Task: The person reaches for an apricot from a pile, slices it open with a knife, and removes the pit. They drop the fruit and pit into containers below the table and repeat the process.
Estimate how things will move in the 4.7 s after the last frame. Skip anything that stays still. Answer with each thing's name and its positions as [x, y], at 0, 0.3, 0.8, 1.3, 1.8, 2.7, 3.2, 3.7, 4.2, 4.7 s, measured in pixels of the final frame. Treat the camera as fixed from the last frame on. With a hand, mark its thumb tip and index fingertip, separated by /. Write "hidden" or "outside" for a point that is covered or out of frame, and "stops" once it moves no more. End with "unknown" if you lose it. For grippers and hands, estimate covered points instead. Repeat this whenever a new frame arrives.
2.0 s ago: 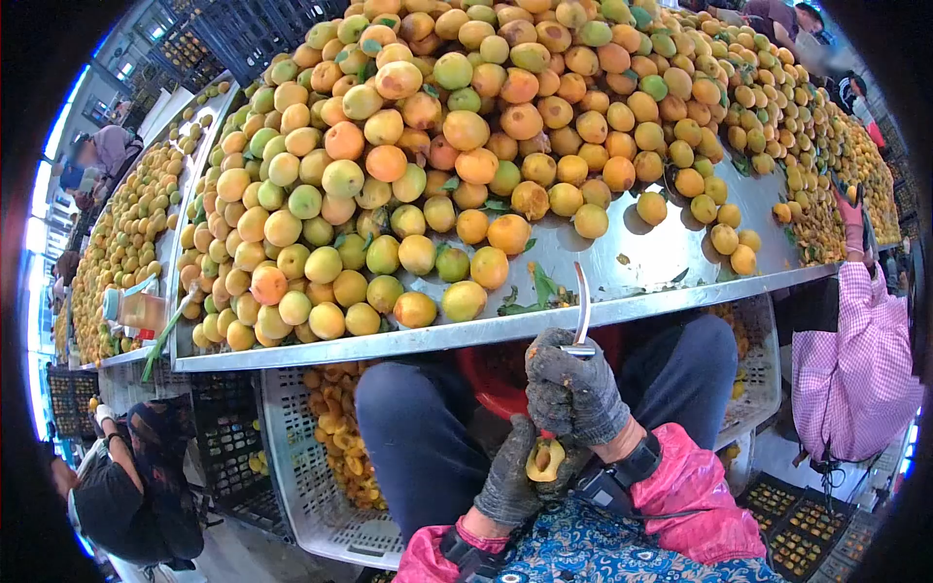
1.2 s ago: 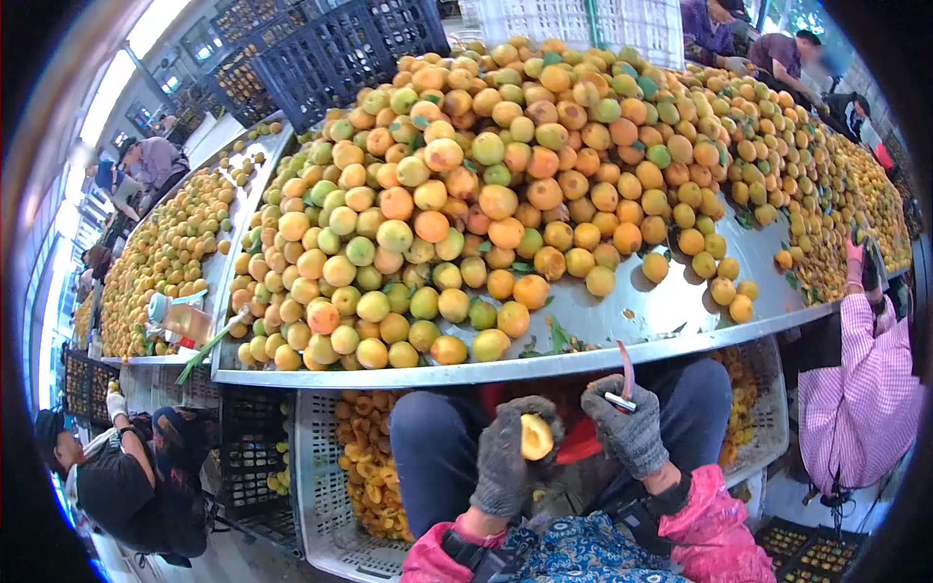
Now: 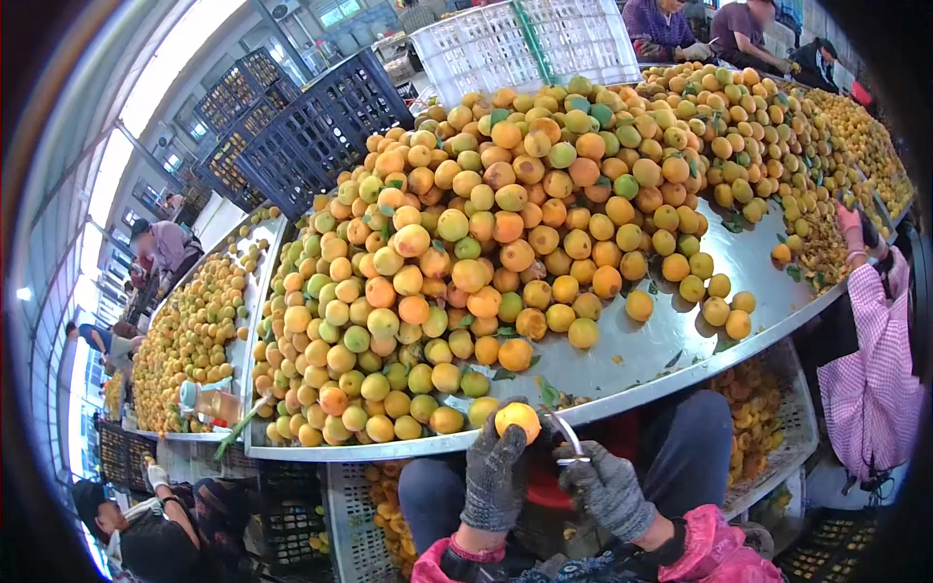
curved knife with red handle: [574, 449] [560, 475] [561, 469] [572, 488] [572, 496] [582, 511] [566, 513] [558, 489] [574, 481] [574, 491]
yellow-orange apricot: [516, 424] [512, 464] [514, 470] [537, 485] [541, 504] [550, 504] [545, 506] [547, 489] [552, 489] [514, 521]
left hand: [512, 428]/[521, 406] [492, 474]/[524, 453] [513, 487]/[524, 445] [556, 500]/[543, 464] [559, 530]/[548, 483] [553, 512]/[549, 487] [574, 514]/[542, 487] [569, 494]/[546, 468] [564, 510]/[559, 470] [491, 507]/[529, 506]
right hand: [570, 466]/[561, 454] [548, 490]/[548, 467] [553, 493]/[555, 480] [571, 498]/[565, 492] [578, 521]/[572, 503] [570, 525]/[571, 474] [556, 534]/[561, 477] [562, 512]/[565, 465] [567, 495]/[563, 471] [571, 497]/[571, 517]

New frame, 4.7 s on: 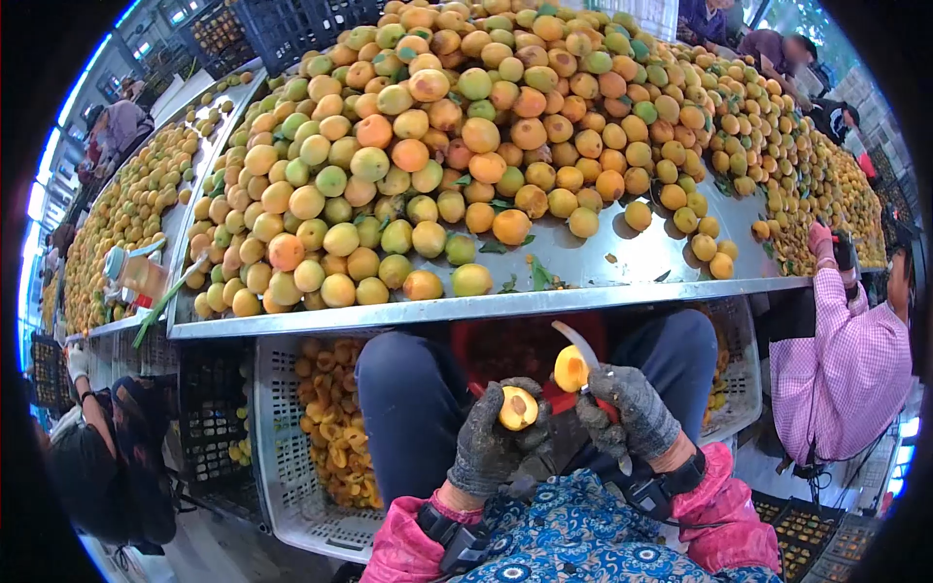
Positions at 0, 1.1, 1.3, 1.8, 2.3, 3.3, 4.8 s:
curved knife with red handle: [595, 372] [558, 307] [573, 288] [604, 244] [595, 317] [574, 348] [609, 375]
yellow-orange apricot: [518, 408] [538, 434] [544, 426] [536, 382] [528, 338] hidden hidden
orange apricot: [510, 227] [510, 227] [510, 227] [510, 227] [510, 227] [510, 227] [565, 343]
left hand: [488, 389]/[533, 391] [531, 399]/[548, 392] [546, 397]/[557, 385] [568, 370]/[556, 337] [491, 310]/[532, 315] [417, 327]/[405, 275] [547, 344]/[581, 331]
right hand: [593, 378]/[586, 406] [533, 313]/[518, 313] [560, 291]/[540, 312] [601, 242]/[577, 261] [568, 337]/[565, 313] [572, 375]/[568, 355] [599, 392]/[600, 350]

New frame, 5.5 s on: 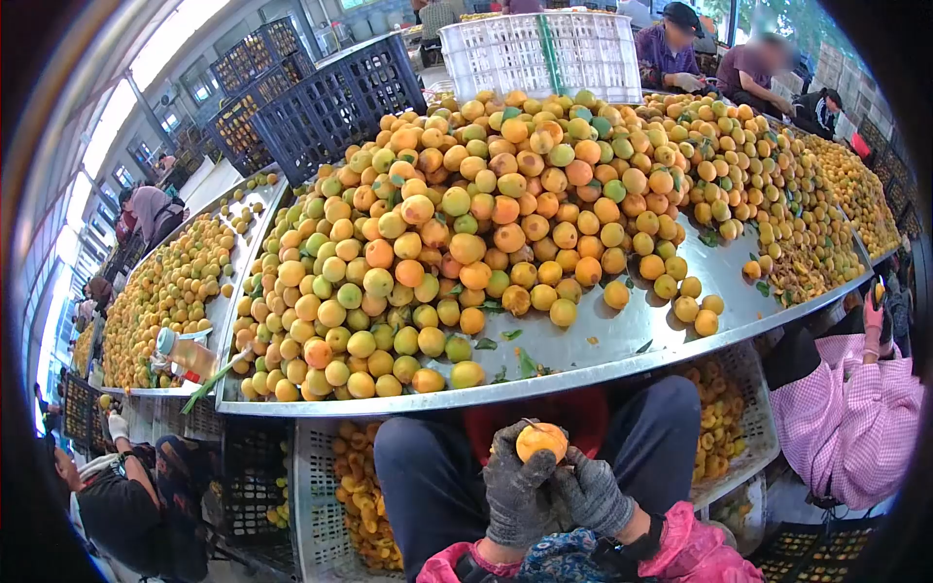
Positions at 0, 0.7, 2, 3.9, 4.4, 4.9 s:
curved knife with red handle: [566, 456] [575, 459] [538, 456] [584, 370] [561, 367] [535, 365]
orange apricot: [541, 443] [534, 447] [522, 446] [542, 488] [544, 475] [537, 468]
left hand: [536, 452]/[535, 425] [546, 467]/[538, 425] [538, 458]/[520, 429] [543, 476]/[559, 464] [542, 466]/[554, 481] [525, 449]/[547, 455]
right hand: [550, 474]/[549, 454] [566, 475]/[565, 449] [535, 483]/[538, 422] [571, 377]/[551, 379] [543, 373]/[528, 378] [548, 355]/[524, 372]

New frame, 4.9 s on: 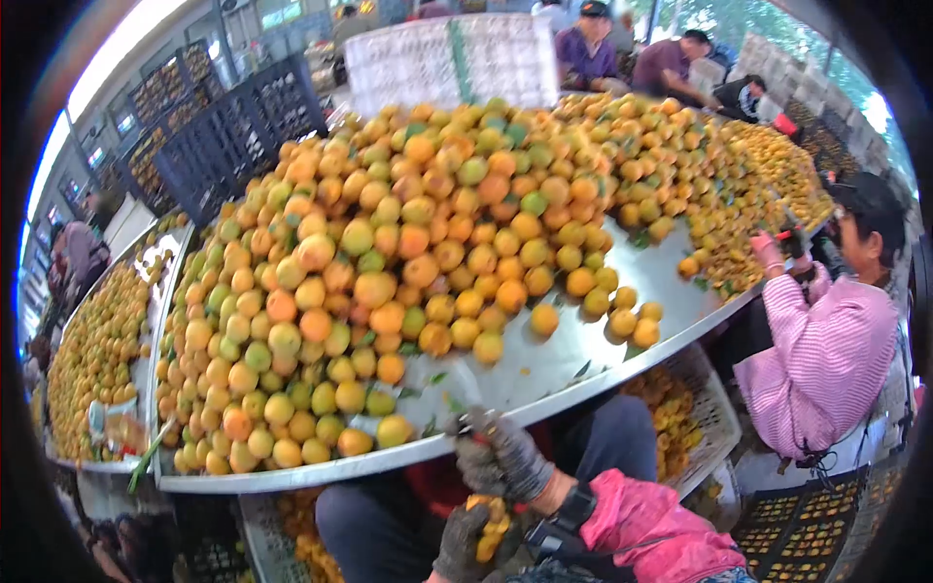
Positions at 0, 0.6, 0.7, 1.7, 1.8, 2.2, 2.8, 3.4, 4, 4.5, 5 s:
curved knife with red handle: [465, 423] [483, 471] [491, 477] [537, 527] [512, 568] [489, 570] [567, 403] [577, 395] [565, 444] [558, 470] [551, 465]
orange apricot: [490, 523] [477, 517] [477, 519] [452, 541] [453, 550] outside hidden hidden hidden hidden hidden
yellow-green apricot: [488, 348] [488, 348] [488, 348] [488, 348] [488, 348] [488, 348] [488, 348] [513, 365] [515, 451] [503, 477] [465, 475]
left hand: [472, 507]/[498, 507] [451, 490]/[485, 487] [449, 492]/[488, 489] [399, 513]/[449, 504] [397, 524]/[451, 513] outside/[303, 577] [465, 392]/[459, 350] [515, 381]/[508, 341] [522, 460]/[515, 439] [513, 487]/[508, 468] [462, 491]/[479, 474]
right hand: [478, 411]/[454, 432] [475, 497]/[471, 478] [483, 503]/[479, 484] [504, 549]/[500, 535] [493, 582]/[484, 563] outside/[464, 577] [561, 415]/[538, 413] [561, 410]/[557, 406] [542, 463]/[536, 432] [530, 489]/[532, 466] [543, 489]/[528, 478]

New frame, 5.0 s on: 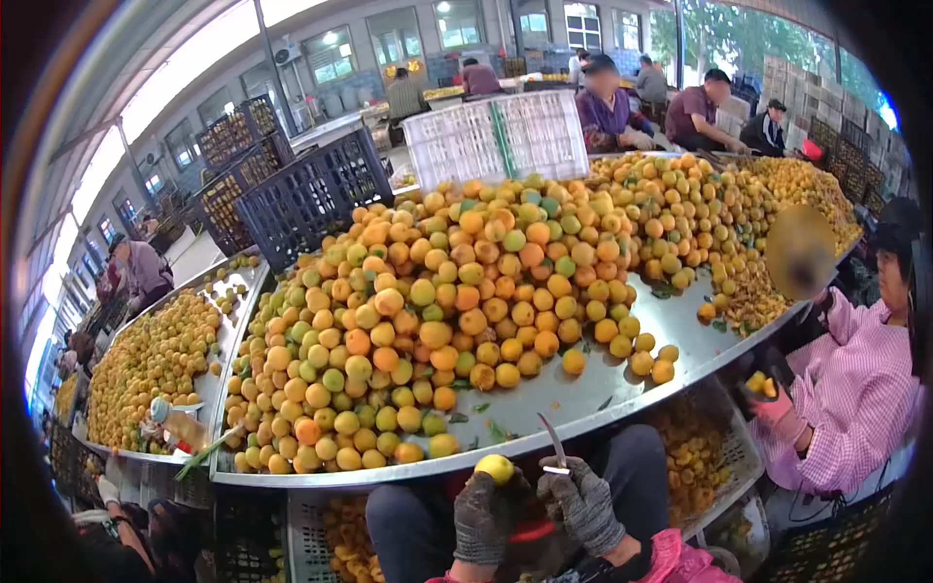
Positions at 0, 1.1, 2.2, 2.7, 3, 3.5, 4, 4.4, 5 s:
curved knife with red handle: [560, 461] [544, 491] hidden hidden hidden [547, 489] [536, 512] [529, 506] [481, 493]
yellow-green apricot: [494, 469] [519, 489] hidden hidden hidden [502, 495] [519, 513] [516, 500] [470, 490]
left hand: [490, 478]/[506, 469] [530, 496]/[522, 475] unknown
right hand: [551, 478]/[542, 472] [545, 508]/[549, 497] unknown

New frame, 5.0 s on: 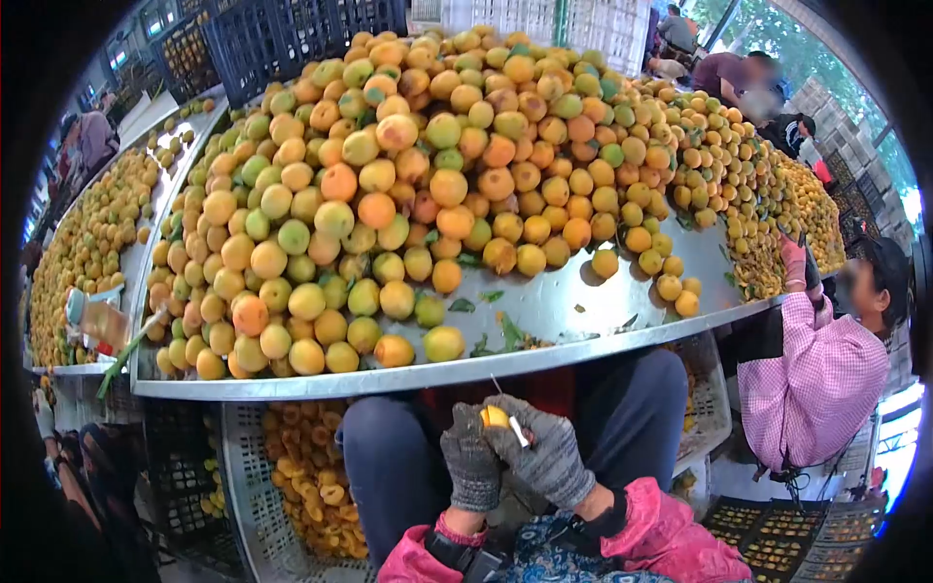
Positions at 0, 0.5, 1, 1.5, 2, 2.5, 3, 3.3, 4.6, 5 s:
curved knife with red handle: [515, 424] [555, 403] [533, 357] [519, 358] [541, 340] [581, 343] [597, 350] [590, 352] [710, 383] [884, 406]
yellow-green apricot: [494, 418] [483, 437] [482, 453] [490, 459] [507, 449] [517, 444] hidden hidden [410, 477] hidden
left hand: [470, 407]/[493, 418] [439, 411]/[494, 413] [451, 413]/[499, 433] [462, 423]/[492, 420] [486, 421]/[502, 405] [511, 422]/[520, 414] [543, 415]/[540, 403] [535, 407]/[544, 398] [365, 446]/[438, 455] [315, 439]/[319, 430]
right hand: [489, 434]/[498, 402] [554, 375]/[503, 392] [450, 379]/[446, 360] [456, 371]/[454, 372] [504, 342]/[490, 356] [544, 346]/[533, 363] [555, 348]/[545, 359] [567, 340]/[568, 357] [694, 369]/[674, 366] [888, 391]/[862, 356]

